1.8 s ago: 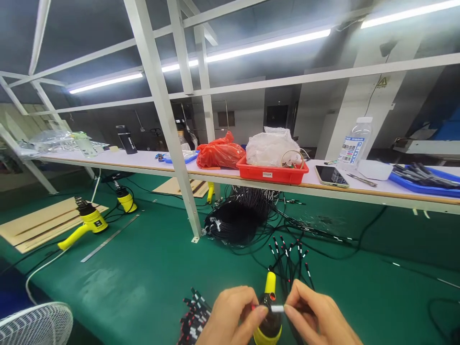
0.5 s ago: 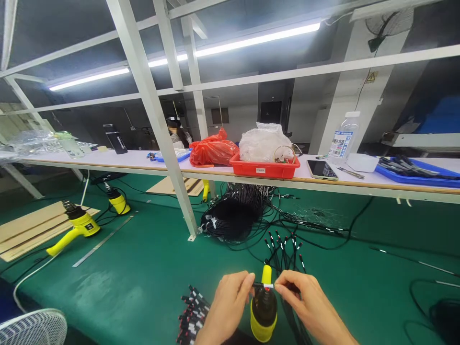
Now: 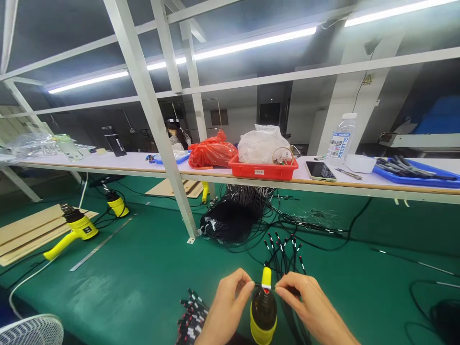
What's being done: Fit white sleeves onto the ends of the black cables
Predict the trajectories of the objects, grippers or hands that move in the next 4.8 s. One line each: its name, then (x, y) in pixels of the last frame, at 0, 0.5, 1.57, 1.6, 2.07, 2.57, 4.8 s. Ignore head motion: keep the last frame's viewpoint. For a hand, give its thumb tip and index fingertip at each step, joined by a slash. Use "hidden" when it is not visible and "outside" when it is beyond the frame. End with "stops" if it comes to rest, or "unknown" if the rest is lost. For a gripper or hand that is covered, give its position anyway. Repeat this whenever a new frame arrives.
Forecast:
left hand: (252, 281)/(252, 294) (253, 285)/(253, 291) (247, 275)/(250, 306) (248, 276)/(250, 306) (252, 278)/(250, 294) (254, 279)/(251, 300) (256, 305)/(250, 310)
right hand: (277, 286)/(277, 299) (279, 287)/(280, 298) (280, 297)/(284, 307) (280, 297)/(283, 307) (279, 287)/(281, 301) (281, 289)/(285, 307) unknown

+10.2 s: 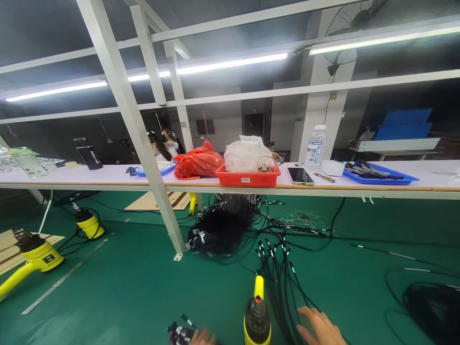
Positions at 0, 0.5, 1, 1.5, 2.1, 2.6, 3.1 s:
black cable with white sleeve: hidden hidden (258, 322) (263, 303) (260, 298) stops

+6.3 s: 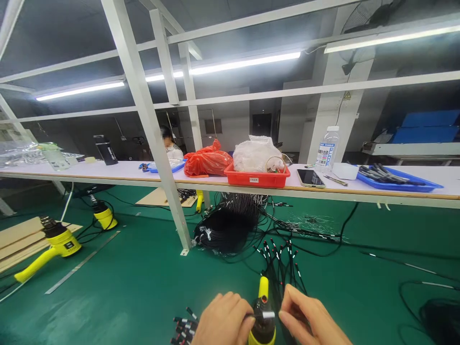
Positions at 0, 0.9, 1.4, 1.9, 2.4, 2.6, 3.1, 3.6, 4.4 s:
black cable with white sleeve: (268, 314) (266, 299) stops
left hand: (251, 315)/(251, 323) (251, 297)/(250, 312) (251, 295)/(248, 312) (249, 291)/(247, 314) (248, 294)/(248, 311) (249, 296)/(249, 320) (253, 298)/(251, 308) (251, 293)/(250, 310) (252, 294)/(249, 310)

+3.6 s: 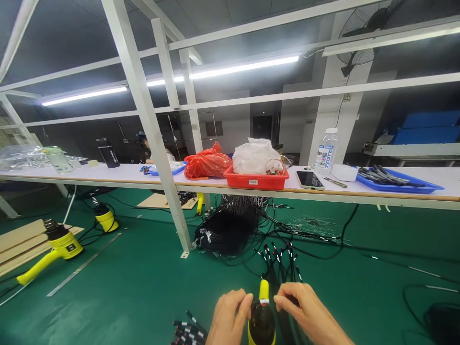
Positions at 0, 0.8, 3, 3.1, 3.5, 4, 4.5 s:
black cable with white sleeve: hidden hidden hidden (266, 315) (266, 306) (265, 302) (265, 301)

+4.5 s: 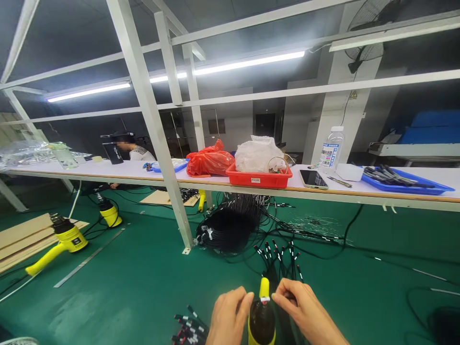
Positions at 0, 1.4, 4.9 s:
left hand: (249, 293)/(247, 313) (252, 296)/(250, 307) (249, 305)/(247, 331)
right hand: (274, 291)/(280, 307) (274, 288)/(283, 305) (273, 301)/(286, 313)

